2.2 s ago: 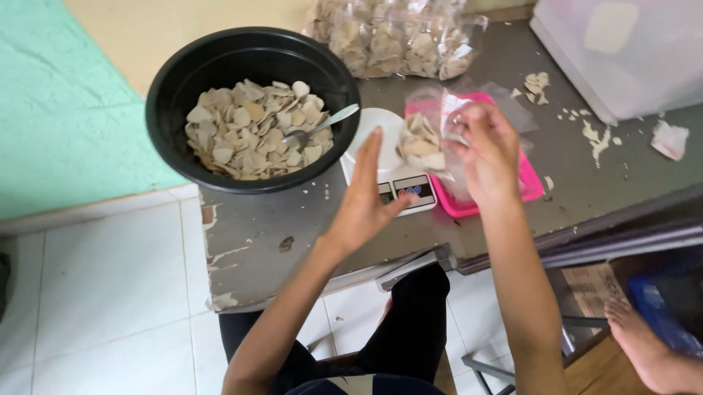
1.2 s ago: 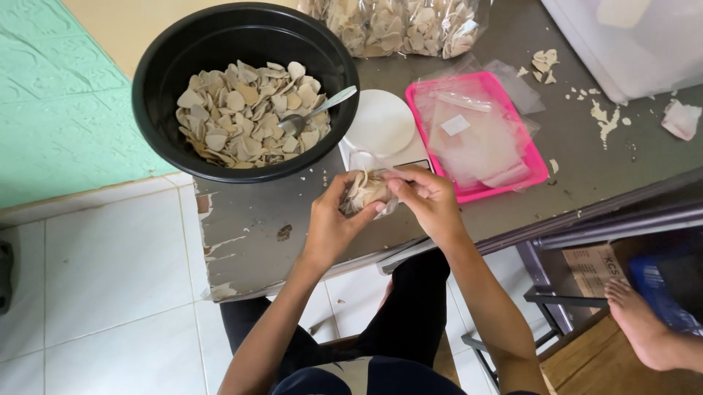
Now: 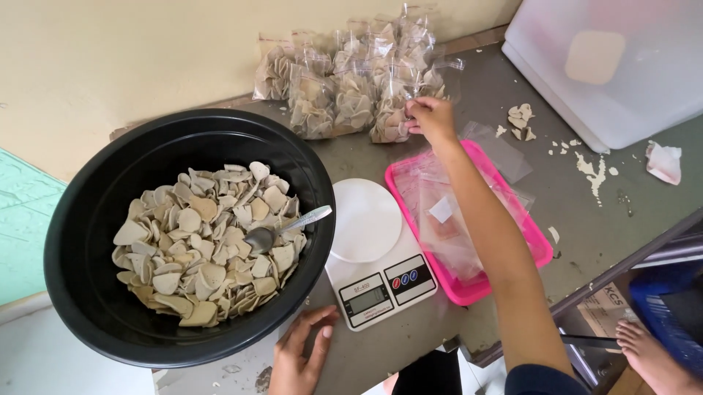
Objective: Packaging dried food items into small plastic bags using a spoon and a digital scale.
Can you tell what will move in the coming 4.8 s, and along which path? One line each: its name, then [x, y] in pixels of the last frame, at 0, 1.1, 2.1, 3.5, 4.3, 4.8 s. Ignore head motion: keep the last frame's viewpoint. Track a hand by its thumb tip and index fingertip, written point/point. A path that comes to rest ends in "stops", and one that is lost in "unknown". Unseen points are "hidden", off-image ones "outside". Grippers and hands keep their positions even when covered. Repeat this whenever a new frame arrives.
small clear bag of dried chips: [433, 86] [432, 84] [437, 113] stops
small clear plastic bag: hidden hidden [503, 157] outside outside outside
left hand: [327, 329]/[333, 309] [319, 324]/[327, 306] [297, 371]/[307, 350] outside outside outside
right hand: [408, 104]/[405, 102] [416, 105]/[418, 94] [462, 164]/[479, 133] outside outside outside

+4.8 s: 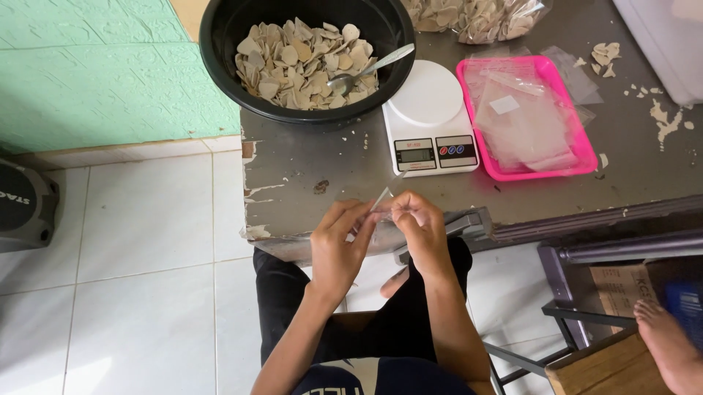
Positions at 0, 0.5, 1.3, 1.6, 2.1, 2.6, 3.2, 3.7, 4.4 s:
small clear plastic bag: [382, 203] [375, 181] [374, 183] [372, 185] [375, 182] [369, 184] [367, 185] [265, 158] outside
metal spoon: [369, 69] [369, 69] [369, 69] [369, 69] [369, 69] [369, 69] [369, 69] [369, 69] outside
left hand: [376, 216]/[374, 203] [373, 204]/[375, 194] [368, 205]/[365, 207] [353, 203]/[356, 212] [358, 198]/[364, 214] [397, 225]/[399, 228] [332, 201]/[350, 138] [198, 146]/[214, 104] outside
right hand: [392, 213]/[390, 222] [371, 203]/[373, 189] [372, 204]/[386, 187] [381, 195]/[411, 172] [397, 211]/[384, 198] [386, 196]/[378, 171] [385, 188]/[351, 166] [391, 70]/[376, 61] outside

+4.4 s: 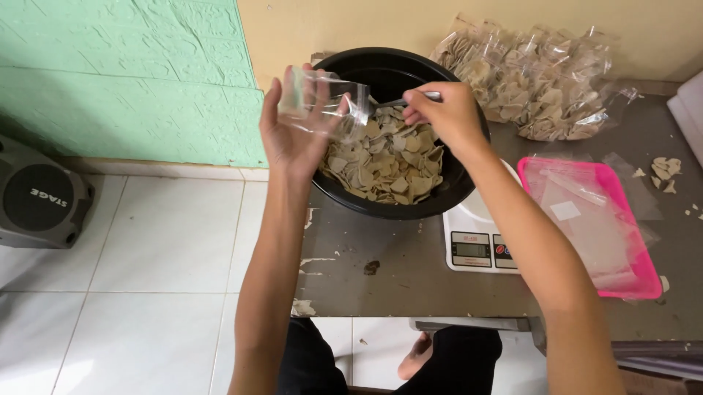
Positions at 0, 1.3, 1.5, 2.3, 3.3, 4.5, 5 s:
small clear plastic bag: [324, 104] [324, 74] [337, 82] [323, 86] [320, 87] [363, 120] [333, 108]
metal spoon: [400, 102] [415, 115] [444, 98] [421, 106] [376, 107] [434, 102] [413, 111]
left hand: [278, 83]/[295, 68] [285, 50]/[290, 49] [298, 59]/[310, 53] [282, 66]/[295, 63] [279, 67]/[289, 66] [343, 98]/[367, 95] [297, 90]/[314, 88]
right hand: [404, 96]/[402, 97] [443, 107]/[438, 110] [491, 84]/[485, 88] [447, 83]/[437, 87] [392, 96]/[390, 99] [451, 77]/[440, 91] [423, 101]/[417, 101]

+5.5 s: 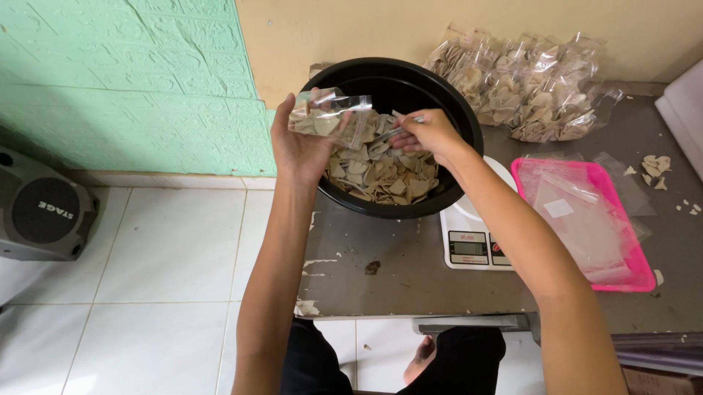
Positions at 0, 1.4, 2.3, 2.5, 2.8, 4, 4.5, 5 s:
small clear plastic bag: [327, 115] [371, 128] [326, 115] [326, 116] [320, 115] [377, 128] [366, 136] [370, 136]
metal spoon: [393, 132] [450, 113] [401, 116] [386, 120] [380, 124] [452, 110] [451, 118] [437, 137]
left hand: [294, 99]/[308, 99] [342, 108]/[361, 106] [294, 98]/[315, 93] [291, 97]/[313, 92] [287, 96]/[309, 92] [342, 110]/[381, 106] [336, 121]/[369, 110] [344, 122]/[366, 115]
right hand: [399, 117]/[394, 124] [474, 90]/[465, 99] [408, 101]/[404, 106] [387, 108]/[385, 113] [392, 108]/[385, 118] [469, 91]/[460, 99] [479, 89]/[464, 99] [457, 121]/[447, 124]

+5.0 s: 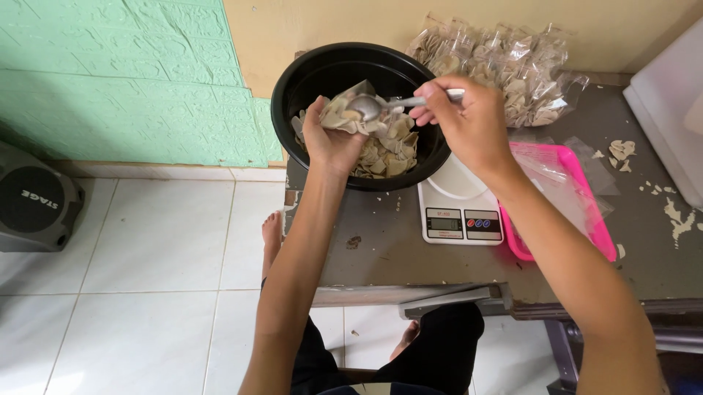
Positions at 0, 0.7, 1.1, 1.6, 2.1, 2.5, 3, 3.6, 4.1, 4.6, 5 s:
small clear plastic bag: [349, 112] [322, 103] [354, 100] [398, 100] [417, 115] [415, 123] [493, 153] [453, 173] stops
metal spoon: [404, 102] [394, 118] hidden hidden hidden hidden [387, 145] stops
left hand: [324, 98]/[345, 92] [283, 95]/[312, 88] [301, 106]/[330, 88] [363, 108]/[362, 85] [383, 115]/[387, 101] [378, 118]/[386, 111] [379, 114]/[386, 104] [381, 117]/[386, 110] [388, 126]/[399, 119] [390, 127]/[401, 122] [343, 118]/[355, 105]
right hand: [423, 88]/[415, 93] [405, 106]/[401, 113] [364, 133]/[369, 141] [427, 104]/[415, 97] [439, 98]/[430, 91] [439, 112]/[434, 109] [522, 136]/[515, 140] [500, 155]/[502, 147] [575, 262]/[565, 254] [573, 254]/[562, 247] [415, 143]/[414, 143]

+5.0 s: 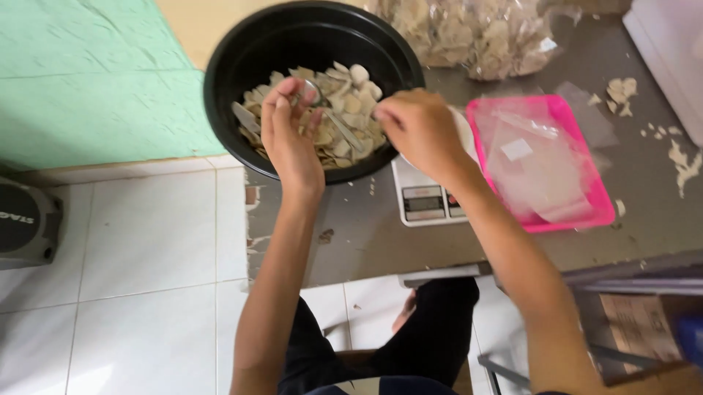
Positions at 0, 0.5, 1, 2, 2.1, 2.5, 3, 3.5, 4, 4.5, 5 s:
small clear plastic bag: [431, 142] [431, 142] [431, 142] [431, 142] [431, 142] [431, 142] [440, 135] [441, 127] [440, 135] [434, 139] [434, 139]
metal spoon: [334, 118] [318, 80] [313, 85] [333, 83] [360, 71] [522, 67] [509, 87] [507, 83] [526, 87] [516, 47] [374, 114]
left hand: [281, 102]/[293, 84] [201, 114]/[203, 93] [198, 112]/[199, 93] [204, 105]/[207, 87] [239, 87]/[237, 63] [442, 30]/[448, 35] [443, 83]/[444, 85] [440, 82]/[449, 96] [444, 88]/[445, 102] [407, 66]/[417, 59] [283, 95]/[291, 91]
right hand: [377, 118]/[377, 118] [345, 71]/[338, 74] [337, 60]/[334, 69] [363, 59]/[366, 67] [398, 51]/[395, 60] [569, 56]/[563, 61] [540, 73]/[542, 81] [528, 68]/[542, 86] [556, 78]/[545, 90] [575, 36]/[563, 45] [397, 92]/[401, 77]

